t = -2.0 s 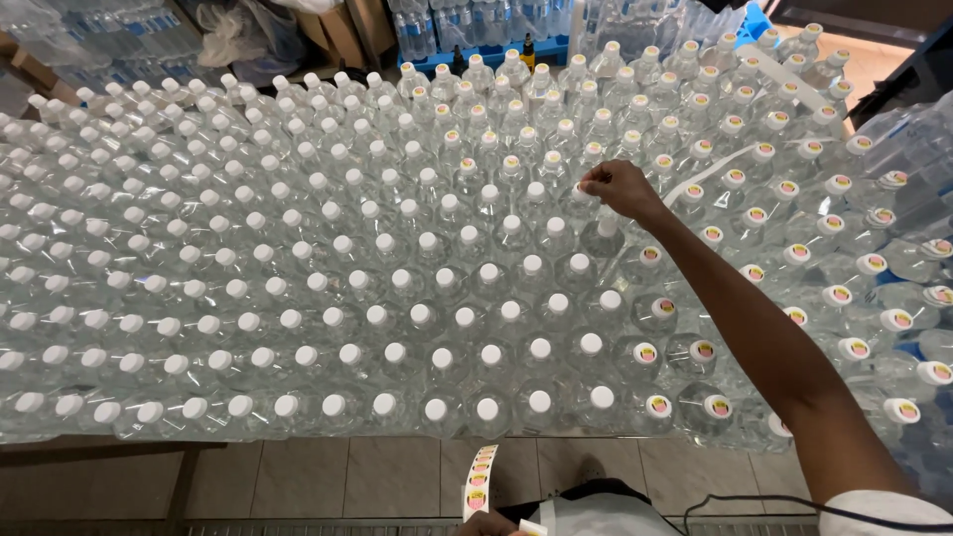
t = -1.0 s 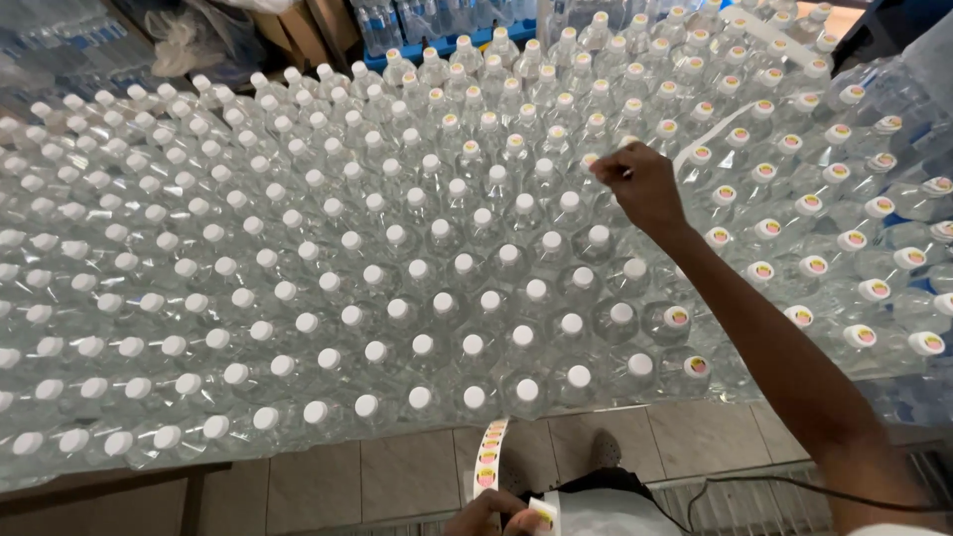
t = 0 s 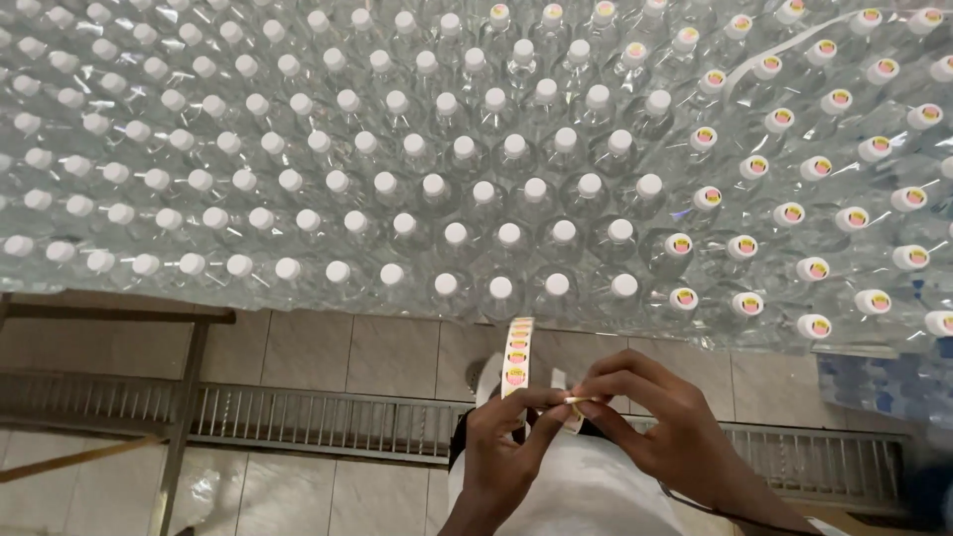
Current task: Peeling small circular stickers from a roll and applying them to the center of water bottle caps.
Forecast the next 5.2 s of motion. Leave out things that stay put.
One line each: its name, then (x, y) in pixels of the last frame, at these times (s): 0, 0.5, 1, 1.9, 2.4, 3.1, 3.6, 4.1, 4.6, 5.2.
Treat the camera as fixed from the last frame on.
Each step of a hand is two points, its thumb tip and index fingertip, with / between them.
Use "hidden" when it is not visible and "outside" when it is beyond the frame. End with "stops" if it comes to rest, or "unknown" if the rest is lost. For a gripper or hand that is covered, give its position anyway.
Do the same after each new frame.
white strip of round stickers: (517, 368) (567, 418) (566, 410) (520, 415) (523, 412) (510, 414) (483, 418) (474, 417) (460, 420) (458, 420)
round yellow and pink sticker: hidden hidden hidden hidden (581, 465) (581, 445) (625, 284) stops
round yellow and pink sticker: hidden hidden hidden hidden (593, 455) (588, 441) (631, 268) (627, 253) (624, 238) (617, 230)
round yellow and pink sticker: hidden hidden hidden hidden (620, 449) (608, 431) (638, 256) (638, 236) (639, 218) (619, 210)
left hand: (566, 407)/(567, 405) (627, 441)/(613, 451) (621, 452)/(619, 435) (569, 457)/(570, 453) (580, 465)/(551, 470) (567, 461)/(546, 473) (538, 460)/(522, 471) (528, 453)/(517, 466) (512, 454)/(502, 467) (510, 451)/(498, 463)
right hand: (581, 410)/(583, 398) (655, 444)/(654, 436) (638, 454)/(650, 412) (585, 469)/(593, 426) (591, 480)/(603, 440) (585, 466)/(593, 437) (622, 279)/(636, 248) (623, 281)/(615, 262) (627, 236)/(641, 207) (623, 223)/(618, 204)

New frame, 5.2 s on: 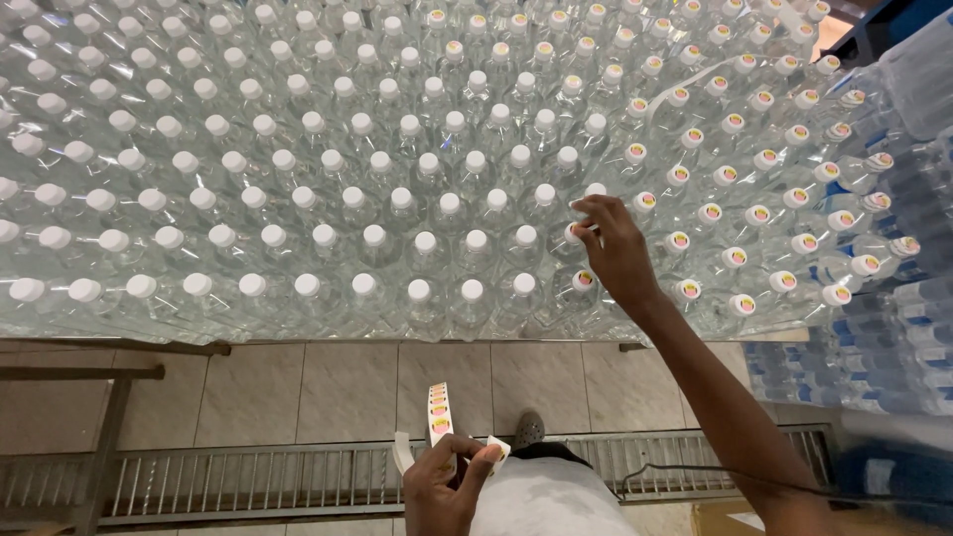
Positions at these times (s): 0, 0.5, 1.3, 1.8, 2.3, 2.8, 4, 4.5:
white strip of round stickers: (439, 423) (438, 421) (434, 422) (429, 426) (424, 430) (426, 398) (464, 404) (473, 415)
round yellow and pink sticker: (579, 204) (590, 186) (604, 161) (602, 115) (594, 116) (597, 125) stops
right hand: (579, 227)/(574, 209) (596, 194)/(603, 176) (596, 185)/(595, 163) (596, 115)/(597, 120) (585, 117)/(591, 105) (535, 267)/(539, 269) (532, 444)/(531, 411) (546, 454)/(546, 434)

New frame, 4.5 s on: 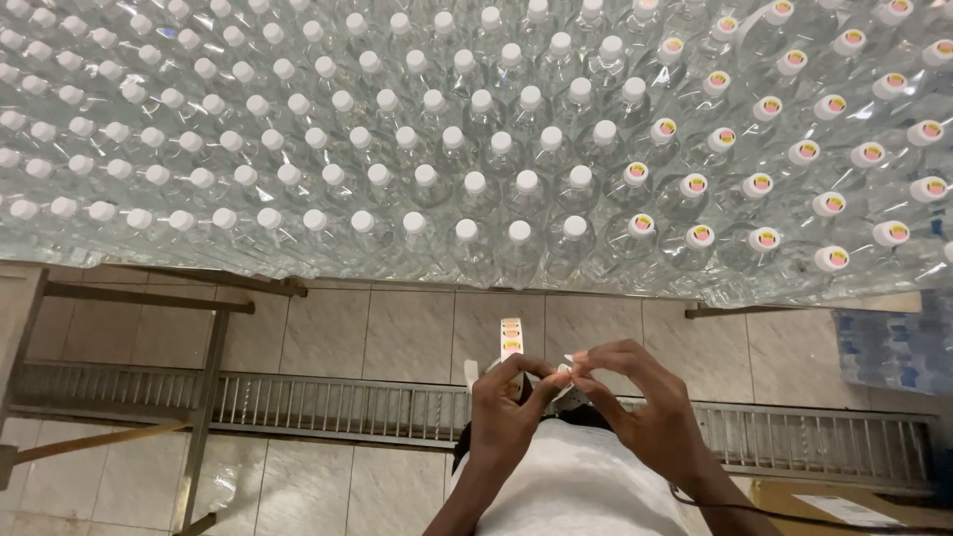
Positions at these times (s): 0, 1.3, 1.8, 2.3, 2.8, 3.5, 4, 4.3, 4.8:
white strip of round stickers: (511, 344) (525, 340) (531, 329) (519, 320) (489, 335) (478, 337) (470, 341) stops
round yellow and pink sticker: hidden hidden hidden (576, 356) (578, 224) stops
round yellow and pink sticker: hidden hidden hidden (581, 339) (579, 208) (580, 187) (580, 173) stops
round yellow and pink sticker: hidden hidden (606, 299) (600, 287) hidden hidden (583, 137) (597, 116) (618, 83)
left hand: (566, 374)/(552, 383) (577, 376)/(556, 387) (573, 365)/(576, 360) (574, 357)/(558, 364) (544, 361)/(527, 375) (532, 359)/(516, 375) (523, 363)/(507, 380) stops
right hand: (580, 385)/(581, 366) (592, 377)/(593, 338) (589, 371)/(600, 320) (585, 357)/(589, 312) (574, 222)/(582, 184) (570, 214)/(575, 181) (578, 171)/(593, 144) (580, 169)/(574, 145) (610, 120)/(618, 90)

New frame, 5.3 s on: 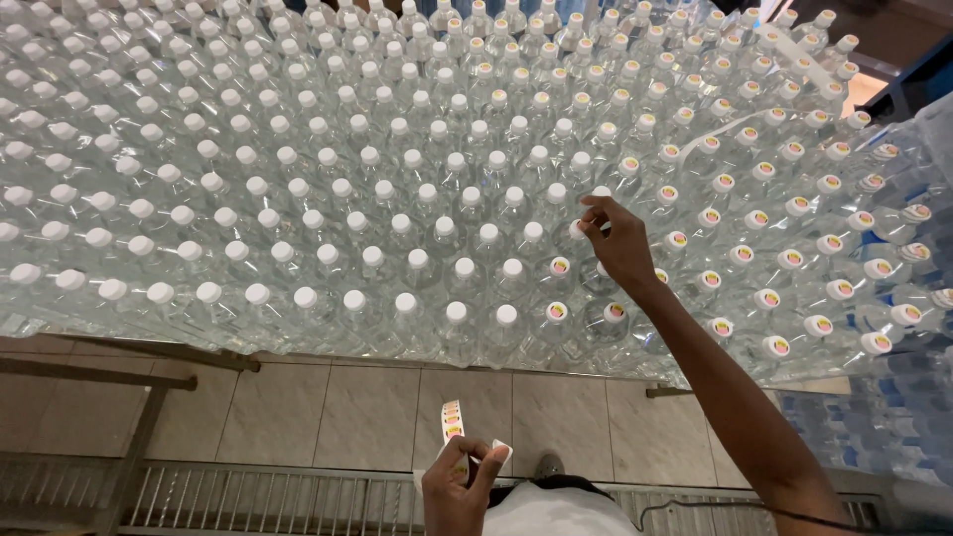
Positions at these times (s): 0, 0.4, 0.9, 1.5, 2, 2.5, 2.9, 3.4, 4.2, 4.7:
white strip of round stickers: (453, 426) (454, 423) (449, 426) (461, 421) (449, 426) (460, 419) (460, 401) (488, 403) (502, 420) (505, 418)
round yellow and pink sticker: (585, 199) (586, 201) (583, 199) (598, 187) (601, 191) stops
left hand: (502, 447)/(488, 468) (503, 445)/(487, 467) (497, 448)/(485, 466) (509, 447)/(493, 466) (498, 450)/(484, 469) (508, 443)/(493, 464) (512, 425)/(492, 445) (541, 440)/(523, 450) (559, 448)/(538, 459) (566, 466)/(550, 435)
right hand: (583, 223)/(582, 201) (582, 219)/(586, 205) (579, 225)/(581, 204) (594, 196)/(596, 186) (602, 189)/(603, 195) (597, 187)/(600, 189) (574, 281)/(575, 290) (545, 456)/(536, 429) (571, 451)/(571, 446) (572, 465)/(572, 432)

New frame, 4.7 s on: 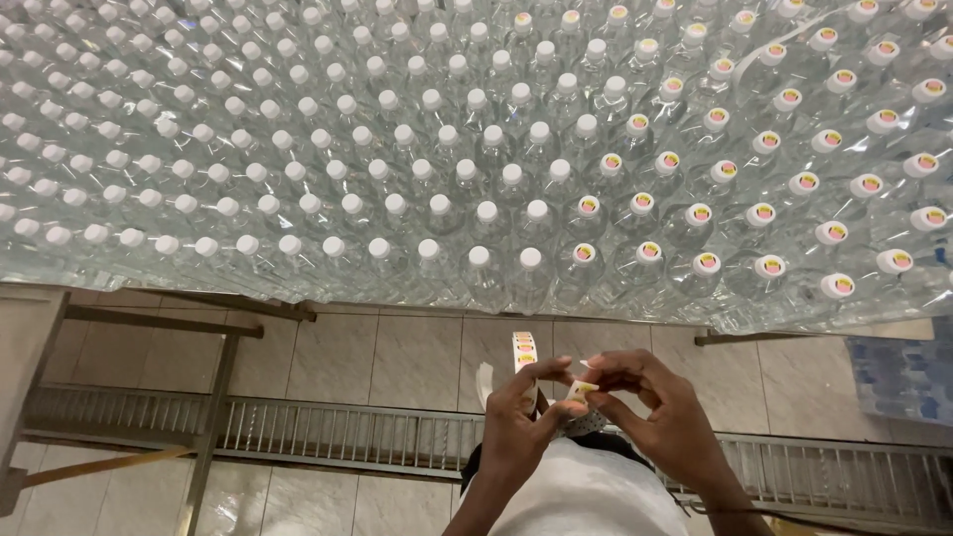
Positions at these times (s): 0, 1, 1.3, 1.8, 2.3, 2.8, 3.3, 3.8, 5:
white strip of round stickers: (524, 356) (519, 343) (518, 342) (529, 346) (531, 342) (533, 344) (491, 376) (466, 393) hidden
round yellow and pink sticker: hidden hidden hidden hidden (591, 377) (589, 371) (646, 82) (620, 77) (619, 81)
left hand: (585, 401)/(570, 372) (579, 378)/(560, 389) (573, 377)/(564, 364) (581, 376)/(577, 380) (582, 378)/(577, 369) (582, 378)/(571, 390) (541, 398)/(535, 413) (512, 398)/(513, 418) unknown
right hand: (591, 400)/(592, 369) (585, 385)/(581, 346) (583, 382)/(586, 326) (590, 377)/(589, 339) (594, 381)/(598, 334) (593, 372)/(594, 331) (638, 94)/(656, 66) (617, 73)/(623, 47) (604, 37)/(610, 11)

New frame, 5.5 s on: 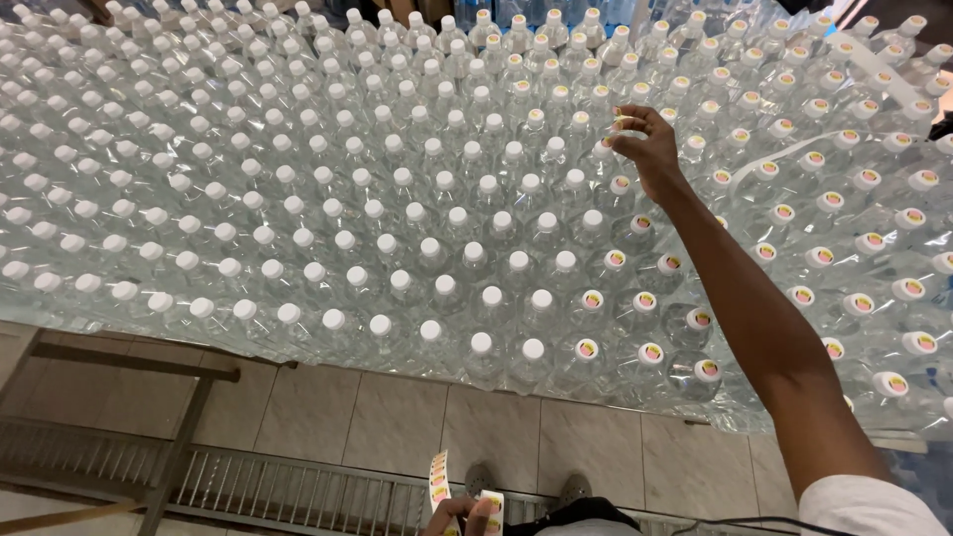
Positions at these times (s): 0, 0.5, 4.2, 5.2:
white strip of round stickers: (439, 484) (439, 482) hidden (413, 488)
right hand: (605, 144)/(617, 116) (602, 145)/(613, 117) (575, 152)/(581, 157) (569, 166)/(574, 166)

